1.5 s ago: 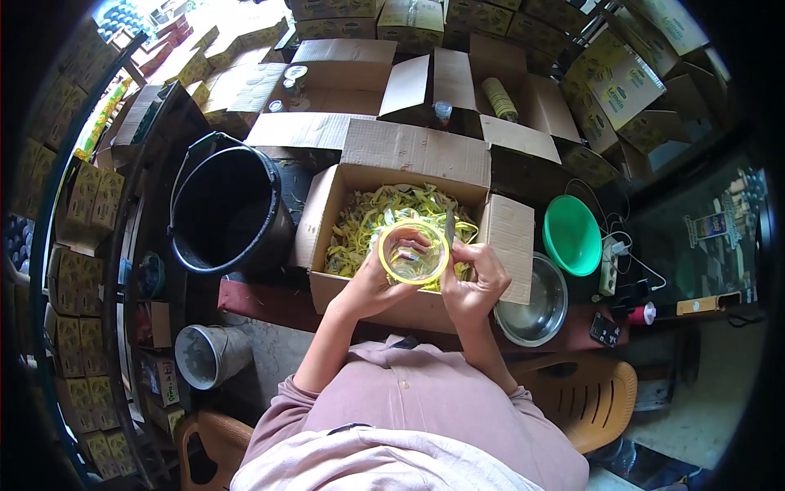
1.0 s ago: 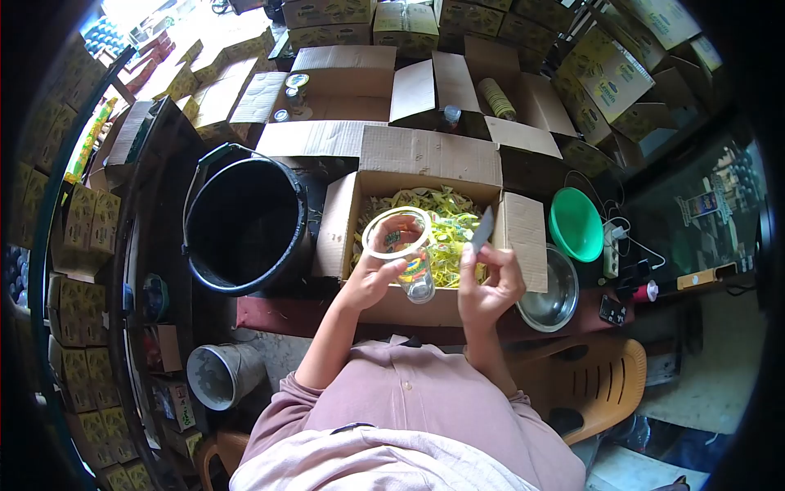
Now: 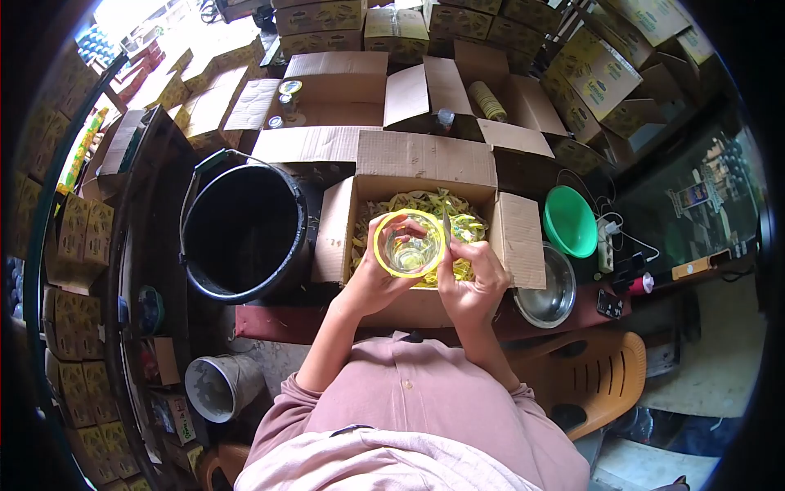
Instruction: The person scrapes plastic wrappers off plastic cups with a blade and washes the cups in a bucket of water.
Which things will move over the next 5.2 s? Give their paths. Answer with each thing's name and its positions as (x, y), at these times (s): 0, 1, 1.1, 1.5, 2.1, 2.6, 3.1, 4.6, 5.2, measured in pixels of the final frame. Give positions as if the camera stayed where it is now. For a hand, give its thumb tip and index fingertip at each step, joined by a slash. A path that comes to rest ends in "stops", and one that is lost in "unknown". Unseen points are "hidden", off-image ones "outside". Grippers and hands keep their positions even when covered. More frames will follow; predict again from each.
left hand: (426, 271)/(407, 216) (420, 272)/(404, 210) (419, 270)/(402, 206) (429, 272)/(413, 208) (429, 268)/(415, 209) (427, 255)/(415, 204) (434, 259)/(412, 203) (431, 264)/(421, 210) (433, 261)/(418, 202)

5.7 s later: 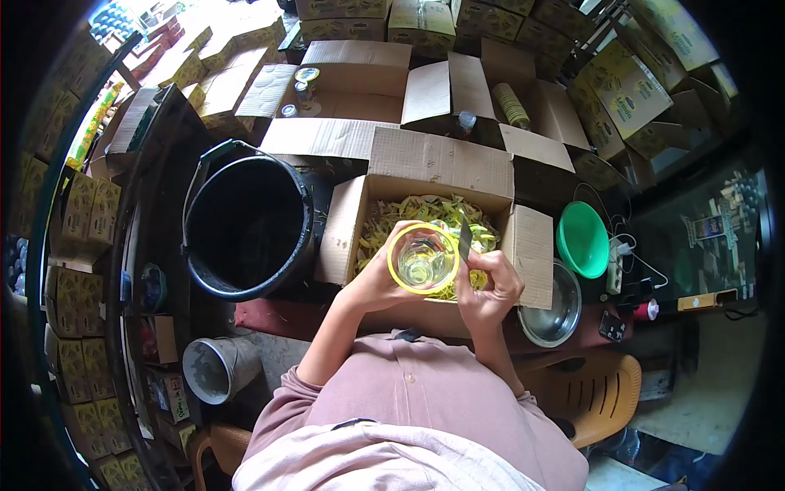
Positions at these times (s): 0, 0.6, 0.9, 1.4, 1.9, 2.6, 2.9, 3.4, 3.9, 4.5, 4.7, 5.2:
clear plastic cup with yellow rim: (423, 259) (420, 260) (428, 269) (419, 260) (422, 257) (425, 264) (422, 265) (420, 288) (431, 309) (239, 247) (242, 251) (214, 229)
flat metal blade: (465, 241) (463, 247) (462, 243) (468, 244) (461, 245) (461, 247) (480, 231) (504, 260) (513, 297) stops
left hand: (436, 292)/(432, 228) (432, 295)/(433, 235) (433, 308)/(441, 239) (426, 287)/(429, 229) (439, 287)/(433, 228) (434, 301)/(437, 239) (430, 301)/(435, 237) (420, 303)/(424, 242) (420, 286)/(418, 242) (217, 246)/(232, 227) (225, 251)/(238, 231) (221, 272)/(262, 250)
right hand: (460, 261)/(467, 258) (462, 266)/(468, 262) (458, 263)/(465, 256) (461, 263)/(470, 262) (458, 264)/(463, 259) (459, 266)/(466, 260) (470, 248)/(482, 243) (500, 273)/(522, 248) (508, 301)/(524, 288) (424, 287)/(435, 260) (305, 304)/(307, 243) (245, 238)/(240, 206)

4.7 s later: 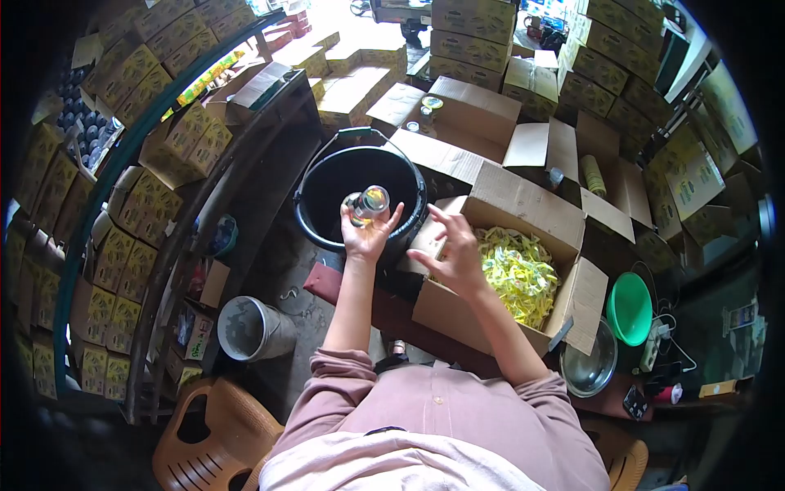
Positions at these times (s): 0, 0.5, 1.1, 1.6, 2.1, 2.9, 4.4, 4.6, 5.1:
clear plastic cup with yellow rim: (367, 205) (373, 168) (406, 198) (572, 157) (554, 175) stops
flat metal blade: (561, 333) (561, 333) (561, 333) (561, 333) (561, 333) (561, 333) (561, 333) (564, 332) (571, 296)
plastic cup with yellow lemon lid: (413, 128) (413, 128) (413, 128) (413, 128) (413, 128) (413, 128) (385, 233) (345, 208) (362, 215)
left hand: (343, 205)/(365, 192) (335, 219)/(380, 213) (328, 191)/(343, 205) (340, 205)/(330, 189) (345, 200)/(339, 195) (331, 198)/(327, 175) (384, 192)/(399, 181) (365, 192)/(359, 175) (378, 211)/(363, 190)
right hand: (413, 254)/(433, 208) (381, 191)/(387, 166) (412, 228)/(407, 207) (574, 166)/(585, 159) (547, 183)/(555, 174) (468, 127)/(473, 119) (508, 283)/(517, 285) (563, 338)/(569, 353) (559, 310)/(567, 305)

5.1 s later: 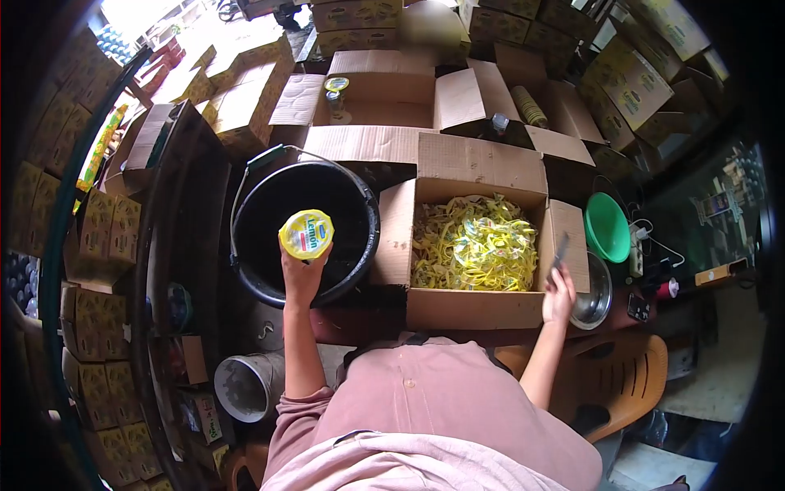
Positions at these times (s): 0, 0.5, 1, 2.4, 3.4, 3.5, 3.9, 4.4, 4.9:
flat metal blade: (561, 252) (340, 214) (308, 237) (330, 236) (290, 238) (290, 237) (291, 240) (292, 243) (303, 247)
plastic cup with yellow lemon lid: (307, 237) (328, 235) (341, 237) (335, 238) (329, 238) (329, 238) (331, 236) (330, 235) (326, 232)
left hand: (331, 246)/(304, 228) (334, 249)/(303, 222) (334, 257)/(308, 225) (333, 254)/(307, 224) (324, 242)/(279, 231) stops
right hand: (554, 270)/(559, 261) (359, 234)/(352, 208) (347, 243)/(315, 236) (379, 237)/(349, 237) (317, 250)/(299, 236) (318, 250)/(299, 236) (318, 255)/(302, 240) (322, 257)/(306, 246) (333, 252)/(317, 246)

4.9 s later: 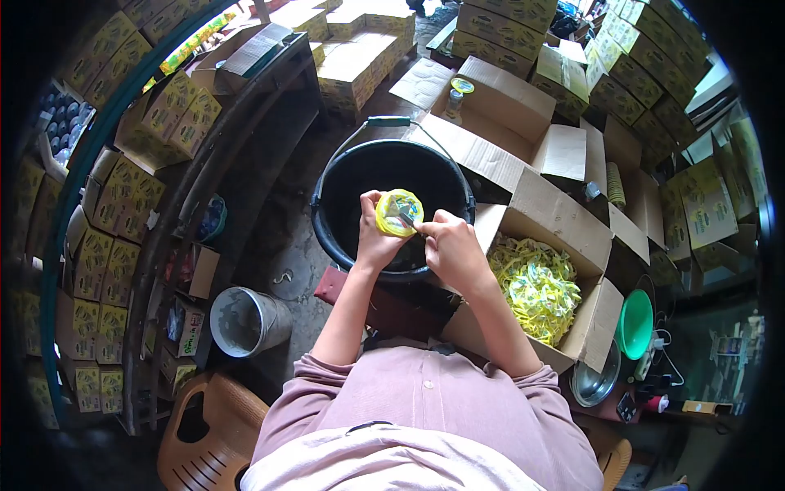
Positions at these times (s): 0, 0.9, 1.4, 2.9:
flat metal blade: (408, 222) (502, 290) (549, 332) (582, 305)
plastic cup with yellow lemon lid: (399, 215) (385, 233) (377, 223) (388, 218)
left hand: (420, 226)/(385, 196) (402, 237)/(410, 205) (397, 228)/(404, 215) (390, 241)/(378, 218)
right hand: (432, 240)/(419, 227) (510, 313)/(512, 293) (547, 351)/(555, 337) (576, 323)/(587, 309)

